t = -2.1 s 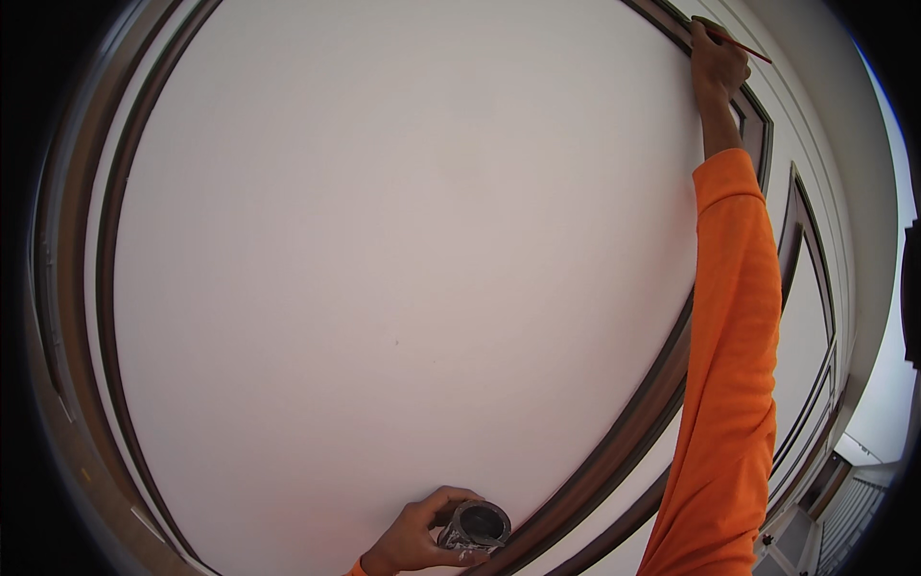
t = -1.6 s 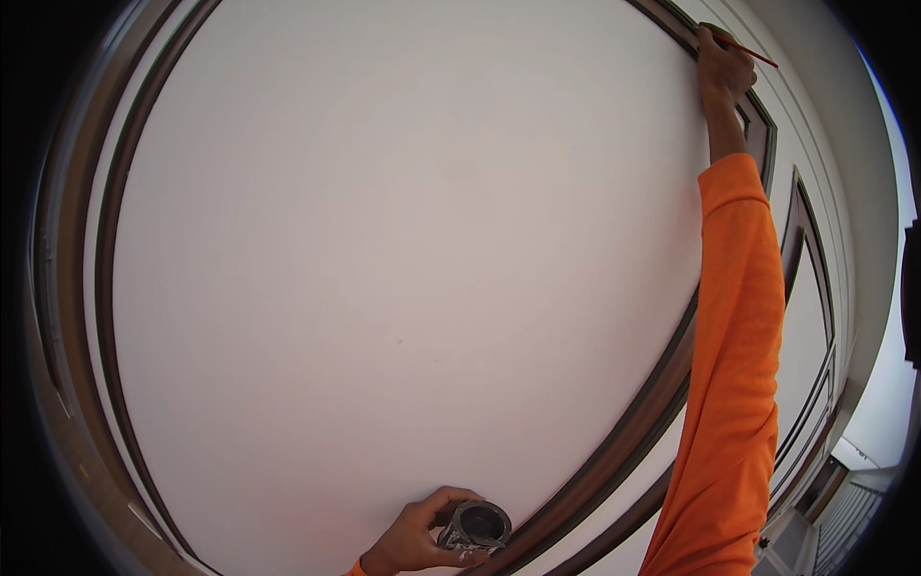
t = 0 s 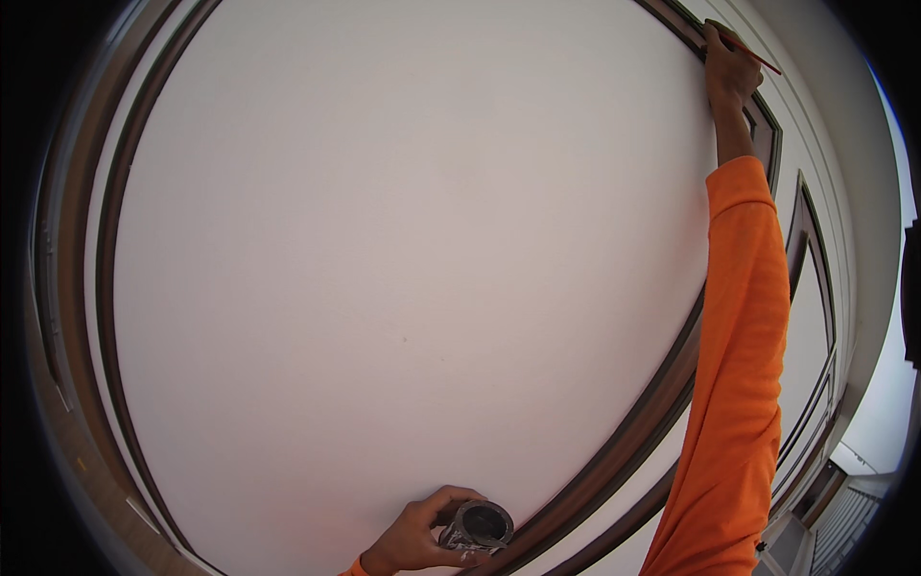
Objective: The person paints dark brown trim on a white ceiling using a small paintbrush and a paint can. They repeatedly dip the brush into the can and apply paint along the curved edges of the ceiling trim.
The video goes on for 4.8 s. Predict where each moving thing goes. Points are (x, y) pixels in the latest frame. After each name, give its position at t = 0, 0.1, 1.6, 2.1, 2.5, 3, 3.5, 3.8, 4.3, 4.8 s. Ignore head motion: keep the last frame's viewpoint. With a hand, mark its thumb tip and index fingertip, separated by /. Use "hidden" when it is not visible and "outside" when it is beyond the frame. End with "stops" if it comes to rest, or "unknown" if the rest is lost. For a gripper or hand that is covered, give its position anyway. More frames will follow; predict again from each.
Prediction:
small red-handled paintbrush: (744, 49) (745, 51) (728, 519) (667, 570) outside outside (679, 558) (651, 564) (653, 553) (649, 547)
small metal paint can: (481, 527) (480, 526) (480, 536) (573, 558) (576, 567) (559, 560) (582, 575) outside outside (576, 569)
left hand: (488, 558)/(481, 502) (488, 558)/(482, 502) (490, 560)/(488, 508) outside/(588, 542) outside/(588, 551) outside/(570, 544) outside/(590, 559) outside/(588, 569) outside/(591, 563) outside/(585, 552)
right hand: (706, 24)/(713, 25) (707, 24)/(714, 24) (731, 523)/(739, 513) outside outside outside (664, 560)/(665, 556) (612, 575)/(621, 564) (617, 567)/(627, 557) (627, 555)/(631, 550)

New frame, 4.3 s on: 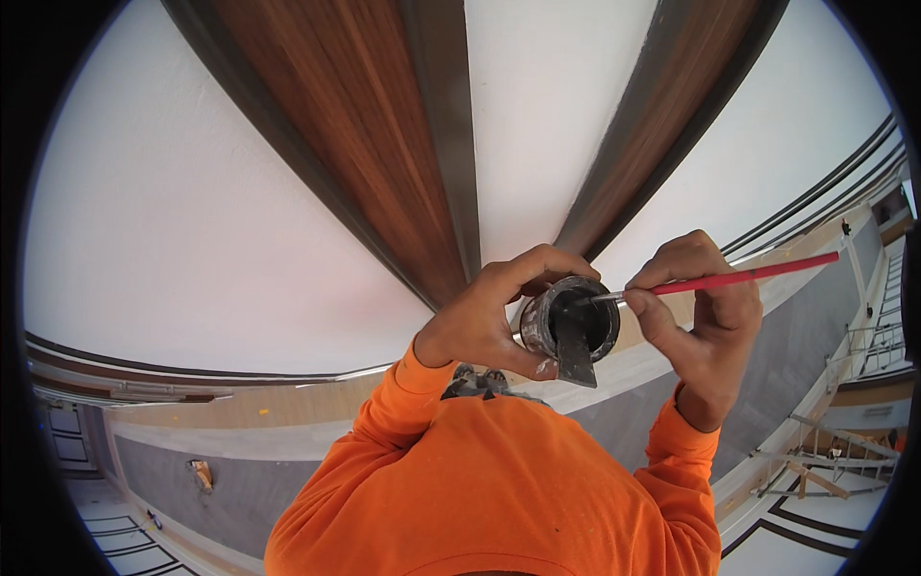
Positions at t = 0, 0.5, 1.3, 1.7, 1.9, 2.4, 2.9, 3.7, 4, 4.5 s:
small red-handled paintbrush: (705, 282) (698, 258) hidden hidden hidden hidden hidden hidden hidden hidden
small metal paint can: (570, 321) (562, 289) (459, 296) (365, 287) (356, 286) hidden hidden hidden (384, 256) (322, 272)
left hand: (559, 380)/(589, 276) (566, 350)/(580, 248) (477, 391)/(475, 235) (382, 385)/(382, 207) (362, 378)/(368, 206) unknown
right hand: (628, 302)/(644, 283) (650, 271)/(659, 260) unknown

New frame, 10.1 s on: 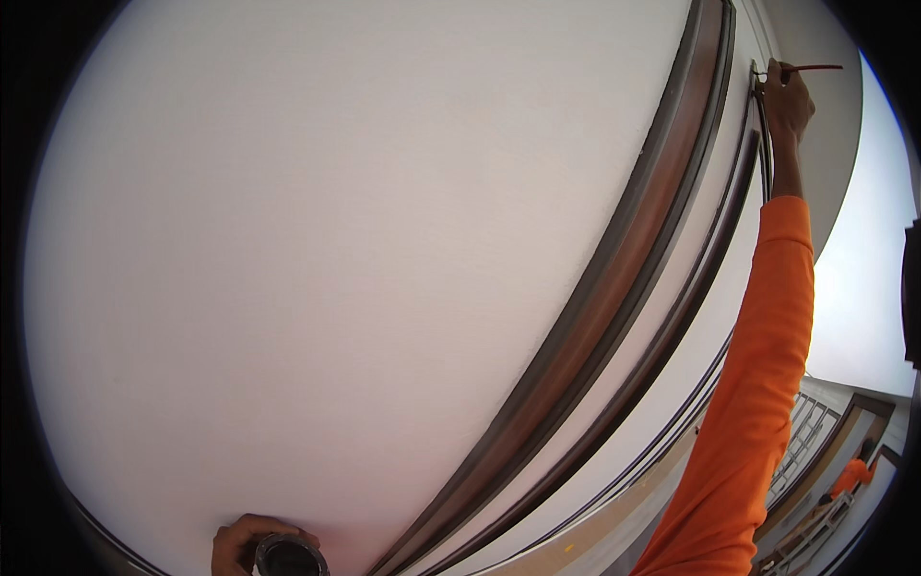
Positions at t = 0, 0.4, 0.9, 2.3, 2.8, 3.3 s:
right hand: (772, 59)/(777, 66) (761, 52)/(767, 58) (756, 48)/(760, 55) (756, 49)/(759, 54) (767, 51)/(771, 61) (755, 48)/(765, 59)

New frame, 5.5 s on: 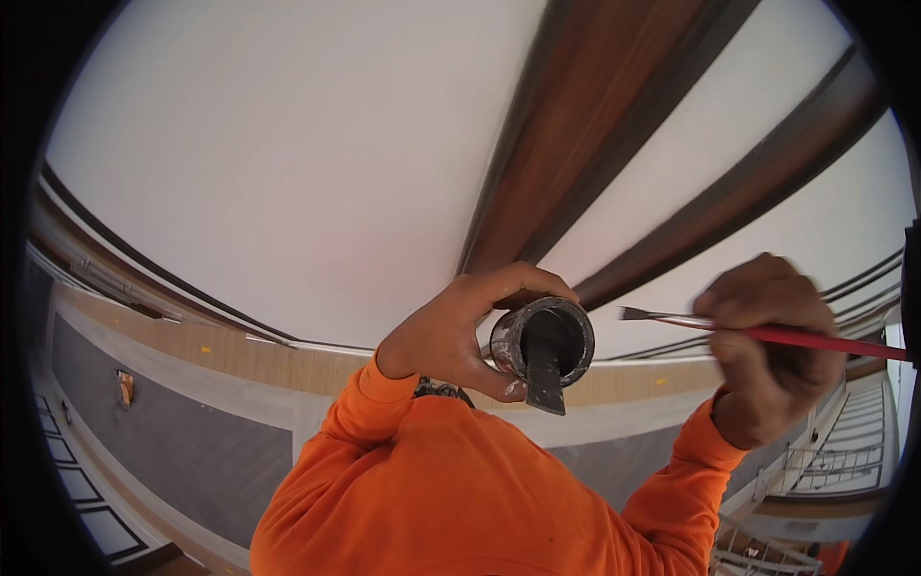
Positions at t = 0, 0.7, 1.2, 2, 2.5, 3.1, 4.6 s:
small red-handled paintbrush: (763, 333) (695, 306) (699, 287) (730, 256) hidden hidden hidden
small metal paint can: (544, 341) (562, 335) (554, 328) (541, 306) (476, 243) (373, 235) (365, 195)
left hand: (522, 409)/(560, 309) (542, 392)/(585, 292) (533, 387)/(585, 291) (518, 358)/(571, 267) (454, 312)/(514, 192) (362, 310)/(398, 183) (346, 251)/(392, 153)
right hand: (719, 373)/(750, 326) (605, 329)/(618, 308) (606, 321)/(625, 303) (745, 240)/(722, 251) unknown

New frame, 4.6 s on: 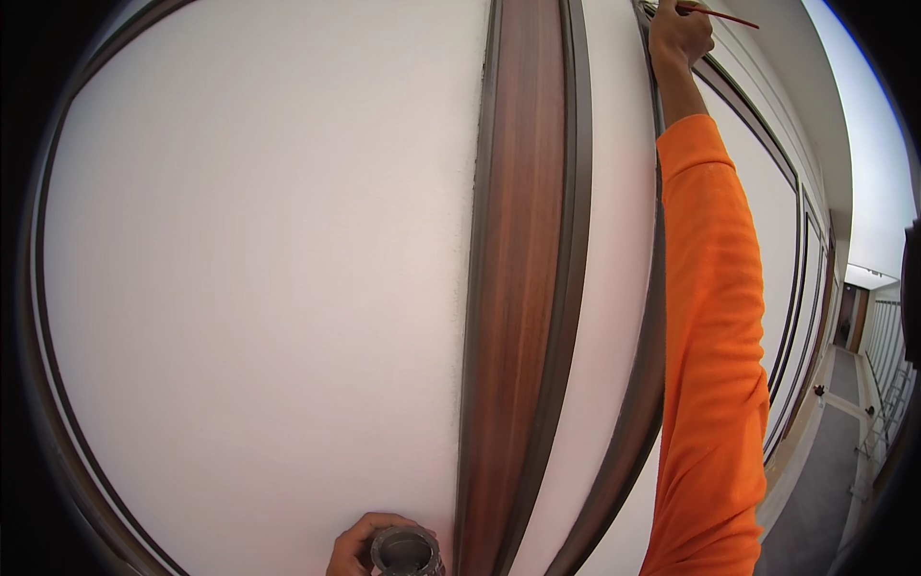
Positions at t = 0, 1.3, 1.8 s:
right hand: outside/(678, 9) outside outside

